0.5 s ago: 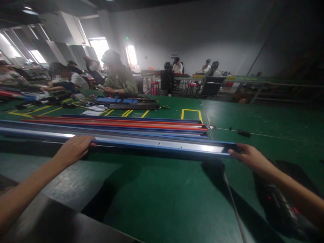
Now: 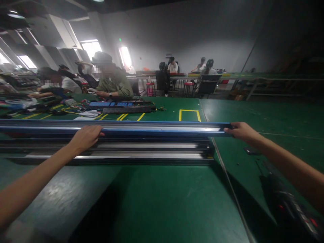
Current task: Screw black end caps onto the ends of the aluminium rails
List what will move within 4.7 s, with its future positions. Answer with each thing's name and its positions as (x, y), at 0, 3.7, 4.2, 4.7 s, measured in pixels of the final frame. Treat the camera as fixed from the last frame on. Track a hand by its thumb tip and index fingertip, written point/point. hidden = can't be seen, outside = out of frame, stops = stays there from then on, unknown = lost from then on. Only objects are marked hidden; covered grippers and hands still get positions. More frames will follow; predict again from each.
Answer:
blue aluminium rail: (111, 129) (129, 114) stops
right hand: (224, 130)/(225, 132) (191, 113)/(194, 115) stops

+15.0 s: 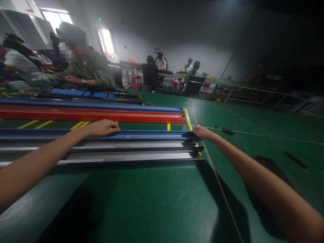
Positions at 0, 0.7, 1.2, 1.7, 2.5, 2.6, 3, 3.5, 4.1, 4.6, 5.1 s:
blue aluminium rail: (101, 136) (100, 136) (106, 135) (108, 131) (107, 125) (109, 124) (110, 125) (109, 124) (79, 128) stops
black aluminium rail: (104, 146) (104, 146) (104, 146) (104, 146) (104, 146) (104, 146) (104, 146) (104, 146) (97, 145) (89, 144) (91, 139)
left hand: (120, 130)/(118, 131) (116, 133)/(116, 134) (116, 131)/(115, 133) (117, 126)/(116, 127) (118, 121)/(117, 113) (118, 120)/(117, 112) (119, 119)/(115, 112) (120, 117)/(115, 112) (105, 143)/(104, 143) (104, 141)/(104, 141) (102, 137)/(101, 137)

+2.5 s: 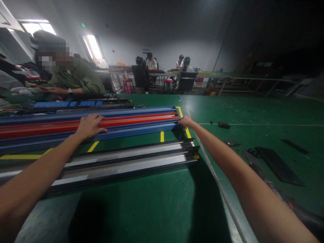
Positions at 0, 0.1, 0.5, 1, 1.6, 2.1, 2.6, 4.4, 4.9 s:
blue aluminium rail: (96, 135) (98, 134) (99, 134) (98, 133) (62, 138) stops
black aluminium rail: (101, 157) (101, 157) (101, 157) (101, 157) (88, 156) (79, 157) (79, 152) (40, 197) (40, 197)
black aluminium rail: (104, 172) (104, 172) (104, 172) (104, 172) (104, 172) (104, 172) (104, 172) outside outside
left hand: (108, 128)/(106, 121) (108, 128)/(105, 119) (108, 127)/(104, 120) (110, 125)/(104, 120) (93, 155)/(94, 155) (92, 153)/(94, 152) (89, 149)/(89, 149) (58, 201)/(57, 197) (59, 208)/(64, 200)
right hand: (178, 123)/(180, 123) (177, 123)/(180, 122) (177, 122)/(180, 122) (176, 122)/(179, 121) (189, 142)/(187, 143) (190, 140)/(187, 142) (191, 135)/(189, 139) (217, 171)/(210, 171) (212, 176)/(206, 175)

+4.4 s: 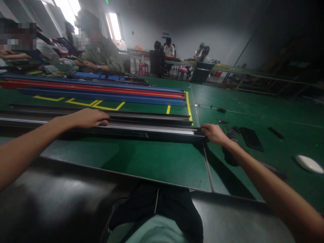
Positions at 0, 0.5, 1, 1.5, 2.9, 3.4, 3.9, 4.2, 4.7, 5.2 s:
black aluminium rail: (104, 113) (104, 113) (104, 113) (104, 113) (101, 108) (106, 105) (108, 103) (110, 102) (111, 99) (117, 96)
black aluminium rail: (104, 129) (105, 133) (105, 133) (122, 138) stops
left hand: (107, 122)/(105, 122) (106, 127)/(107, 127) (110, 127)/(108, 128) (84, 115)/(81, 111) (86, 109)/(84, 111) (90, 107)/(88, 109) unknown
right hand: (202, 129)/(199, 130) (199, 132)/(195, 134) (198, 132)/(196, 134) (192, 125)/(191, 120) (188, 114)/(187, 116) (186, 109)/(186, 111) (186, 107)/(185, 108) stops

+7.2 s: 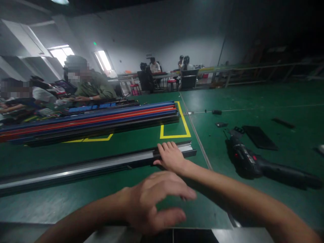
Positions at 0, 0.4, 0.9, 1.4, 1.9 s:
black aluminium rail: (101, 165) (115, 165) (105, 167) (81, 170) (88, 164)
left hand: (175, 206)/(182, 186) (141, 159)/(139, 150) (144, 163)/(139, 153) (149, 165)/(141, 153) (149, 161)/(142, 150)
right hand: (155, 160)/(159, 146) (143, 164)/(153, 144) (143, 163)/(153, 147) (151, 164)/(158, 151) (151, 158)/(158, 148)

